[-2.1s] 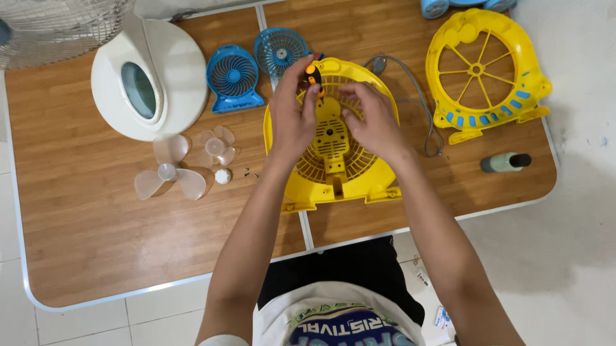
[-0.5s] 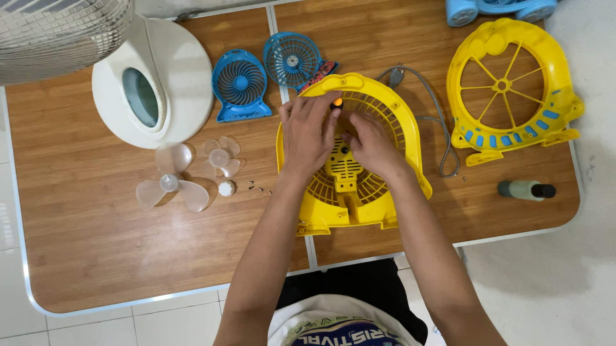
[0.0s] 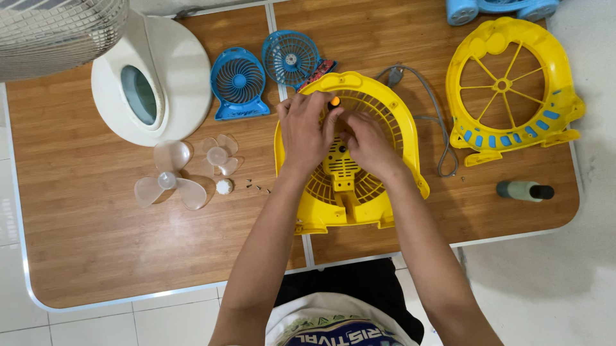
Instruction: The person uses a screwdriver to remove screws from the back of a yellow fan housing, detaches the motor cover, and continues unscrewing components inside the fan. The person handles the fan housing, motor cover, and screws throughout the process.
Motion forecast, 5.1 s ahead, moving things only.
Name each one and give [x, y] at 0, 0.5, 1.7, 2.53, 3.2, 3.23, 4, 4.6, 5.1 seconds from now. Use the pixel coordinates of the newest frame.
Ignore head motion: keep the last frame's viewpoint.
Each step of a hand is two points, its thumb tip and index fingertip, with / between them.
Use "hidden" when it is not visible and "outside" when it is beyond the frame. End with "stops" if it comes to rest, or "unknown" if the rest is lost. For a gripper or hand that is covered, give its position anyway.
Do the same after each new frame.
left hand: [340, 109]/[331, 99] [346, 109]/[344, 89] [337, 110]/[347, 92] [341, 110]/[334, 100] [350, 117]/[328, 104] [350, 118]/[329, 104] [341, 114]/[335, 95] [339, 111]/[327, 98] [334, 110]/[327, 104]
right hand: [345, 136]/[338, 114] [344, 134]/[335, 116] [347, 139]/[339, 116] [351, 134]/[344, 104] [349, 138]/[344, 108] [349, 138]/[344, 108] [349, 139]/[342, 108] [350, 137]/[345, 104] [345, 145]/[341, 97]

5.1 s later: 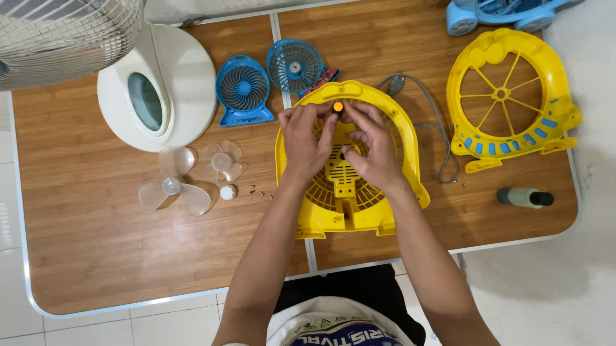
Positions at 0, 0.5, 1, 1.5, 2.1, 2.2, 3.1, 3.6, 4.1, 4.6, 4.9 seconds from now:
black and orange screwdriver: [337, 110] [334, 114] [334, 112] [335, 111] [332, 113] [333, 112] [338, 112] [338, 109] [326, 104] [311, 98] [307, 98]
left hand: [336, 116]/[329, 110] [350, 120]/[332, 104] [338, 117]/[338, 94] [331, 116]/[338, 94] [330, 120]/[335, 102] [329, 119]/[334, 98] [345, 122]/[333, 99] [342, 119]/[334, 103] [333, 113]/[321, 103] [316, 105]/[305, 98] [313, 106]/[302, 96]
right hand: [346, 149]/[343, 103] [346, 148]/[343, 110] [348, 146]/[344, 116] [347, 147]/[343, 115] [348, 151]/[339, 111] [349, 152]/[340, 110] [352, 153]/[346, 101] [354, 152]/[351, 107] [355, 136]/[349, 120] [334, 126]/[330, 120] [336, 120]/[328, 111]

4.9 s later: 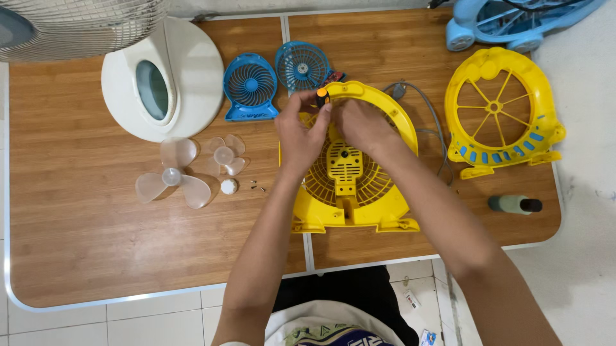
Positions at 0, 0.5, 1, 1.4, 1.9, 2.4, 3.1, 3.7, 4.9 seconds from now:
right hand: [343, 122]/[335, 114] [338, 117]/[328, 107] [339, 116]/[338, 111] [340, 118]/[337, 114] [341, 122]/[339, 116] [344, 125]/[345, 119] [339, 121]/[343, 121] [340, 123]/[344, 124] [348, 116]/[352, 111]

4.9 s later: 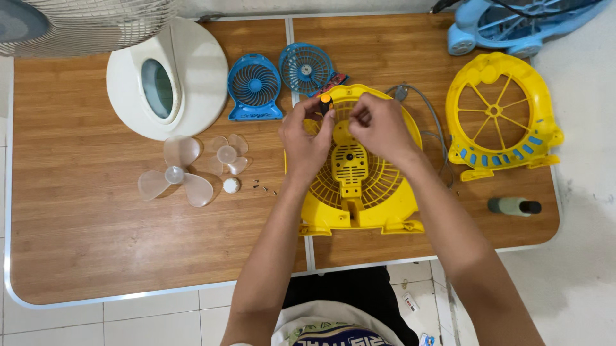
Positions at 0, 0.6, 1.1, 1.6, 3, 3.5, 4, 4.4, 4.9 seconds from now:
black and orange screwdriver: [324, 104] [454, 147] [499, 174] [495, 176] hidden hidden [331, 153] stops
yellow slotted motor cover: [349, 159] [349, 159] [349, 159] [349, 159] [355, 152] [352, 151] [355, 148] [364, 143] [368, 143]
small metal screw: [350, 117] [462, 158] hidden hidden hidden hidden hidden hidden hidden
left hand: [332, 112]/[320, 102] [458, 157]/[453, 140] [499, 185]/[495, 168] [496, 187]/[492, 168] [347, 180]/[342, 140] [342, 181]/[331, 147] [344, 178]/[337, 133] [352, 175]/[347, 125] [356, 174]/[353, 125]
right hand: [350, 120]/[354, 116] [467, 163]/[467, 155] [459, 194]/[465, 189] [462, 192]/[468, 190] [373, 177]/[373, 135] [376, 172]/[371, 133] [375, 173]/[372, 129] [379, 165]/[381, 123] [383, 158]/[384, 124]

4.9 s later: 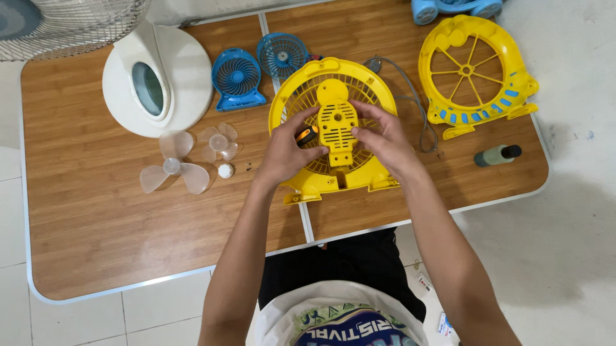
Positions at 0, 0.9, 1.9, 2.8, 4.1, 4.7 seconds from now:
black and orange screwdriver: [306, 135] [303, 135] [305, 139] [304, 144] [347, 124] [401, 135]
yellow slotted motor cover: [337, 122] [334, 127] [330, 130] [326, 131] [383, 123] [435, 139]
small metal screw: hidden hidden [324, 139] [322, 143] [420, 123] [440, 162]
left hand: [329, 151]/[319, 106] [323, 146]/[319, 114] [323, 145]/[318, 124] [321, 152]/[310, 126] [362, 129]/[358, 116] [417, 140]/[413, 129]
right hand: [352, 133]/[349, 103] [347, 138]/[346, 109] [332, 149]/[328, 136] [326, 148]/[326, 141] [419, 128]/[422, 118] [442, 163]/[443, 155]

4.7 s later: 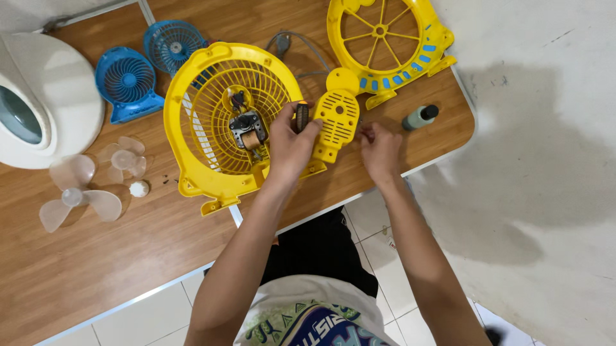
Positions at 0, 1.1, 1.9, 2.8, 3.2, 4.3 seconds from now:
black and orange screwdriver: [301, 117] [280, 115] [191, 129] [184, 139] [181, 139] [295, 113]
yellow slotted motor cover: [338, 115] [319, 102] [229, 107] [209, 112] [207, 116] [328, 107]
small metal screw: hidden hidden hidden [226, 114] [224, 119] [364, 111]
left hand: [318, 121]/[314, 108] [297, 116]/[292, 100] [210, 127]/[202, 110] [203, 137]/[186, 114] [204, 135]/[192, 119] [317, 121]/[303, 101]
right hand: [363, 135]/[362, 127] [350, 108]/[337, 107] [256, 110]/[252, 102] [231, 122]/[227, 113] [227, 121]/[226, 114] [366, 115]/[367, 106]

